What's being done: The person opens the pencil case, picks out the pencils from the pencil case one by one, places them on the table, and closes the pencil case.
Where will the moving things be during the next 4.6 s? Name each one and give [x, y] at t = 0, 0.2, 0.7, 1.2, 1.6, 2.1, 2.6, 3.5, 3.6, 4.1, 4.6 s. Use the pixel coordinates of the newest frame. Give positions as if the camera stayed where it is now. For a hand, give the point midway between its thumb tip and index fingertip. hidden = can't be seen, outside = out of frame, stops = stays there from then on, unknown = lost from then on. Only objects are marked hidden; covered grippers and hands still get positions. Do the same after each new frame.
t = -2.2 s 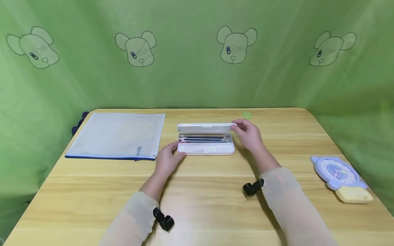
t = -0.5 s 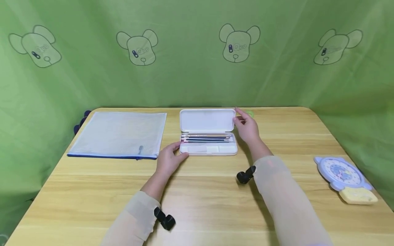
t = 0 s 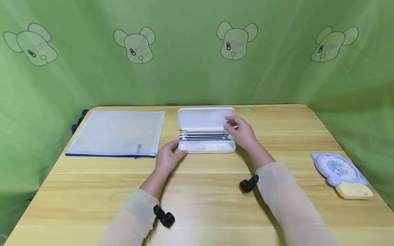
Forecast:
light wood-colored pencil: [204, 133] [204, 133] [204, 133] [205, 133] [212, 132] [240, 149] [252, 161] stops
right hand: [235, 122] [228, 128] [224, 133] [224, 134] [238, 134] [263, 150] [274, 160] [257, 144] [251, 142] [229, 135] [224, 135]

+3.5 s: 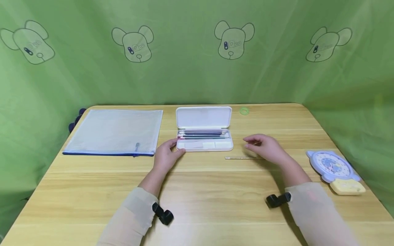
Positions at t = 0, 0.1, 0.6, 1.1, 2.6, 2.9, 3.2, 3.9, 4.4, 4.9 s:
dark navy pencil: hidden hidden [203, 133] [203, 132] [206, 131] [217, 132] [230, 136] [251, 160] [252, 164] [251, 164]
right hand: [254, 142] [248, 140] [227, 133] [222, 134] [225, 133] [236, 134] [250, 138] [270, 161] [270, 164] [269, 164]

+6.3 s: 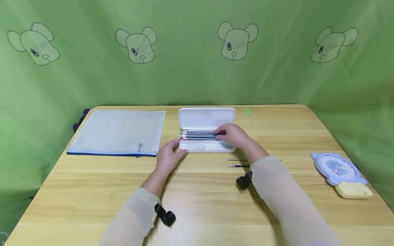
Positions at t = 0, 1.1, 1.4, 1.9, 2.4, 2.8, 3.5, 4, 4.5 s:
dark blue pencil: [205, 135] [207, 133] [213, 134] [236, 143] [253, 162] [256, 175] [257, 174] [256, 172] [251, 171]
right hand: [225, 135] [227, 134] [236, 135] [260, 145] [277, 162] [280, 172] [280, 172] [278, 169] [263, 154]

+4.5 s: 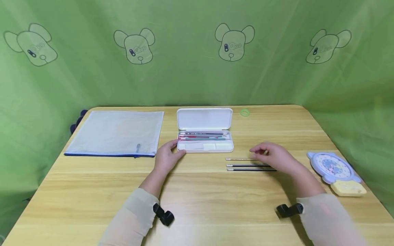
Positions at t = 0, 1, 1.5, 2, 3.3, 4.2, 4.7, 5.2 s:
dark purple pencil with lettering: [203, 134] [203, 134] [203, 133] [207, 132] [252, 163] [254, 174] stops
right hand: [261, 153] [229, 134] [227, 135] [232, 133] [278, 164] [281, 174] [279, 170] [257, 146]

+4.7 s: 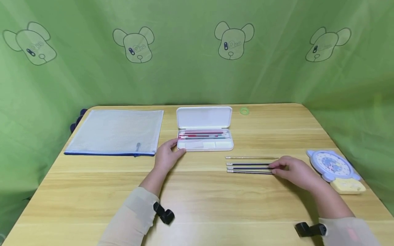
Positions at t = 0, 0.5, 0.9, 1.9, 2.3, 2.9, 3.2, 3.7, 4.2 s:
teal striped pencil: [203, 137] [203, 137] [203, 137] [203, 136] [203, 136] [204, 135] [214, 133] [236, 144] [251, 165]
right hand: [279, 168] [256, 145] [239, 134] [230, 137] [229, 137] [231, 134] [242, 133] [265, 146] [279, 166]

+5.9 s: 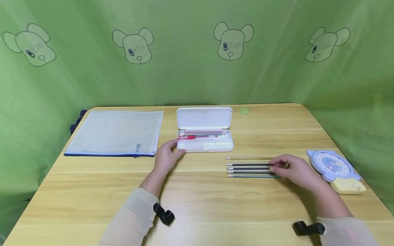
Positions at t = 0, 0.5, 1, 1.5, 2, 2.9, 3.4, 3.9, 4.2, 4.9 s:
teal striped pencil: [203, 134] [203, 134] [203, 134] [203, 135] [204, 135] [206, 130] [228, 135] [249, 153] [253, 168] [255, 180]
right hand: [278, 165] [248, 141] [230, 133] [227, 135] [226, 135] [234, 131] [255, 139] [276, 156] [281, 169] [283, 179]

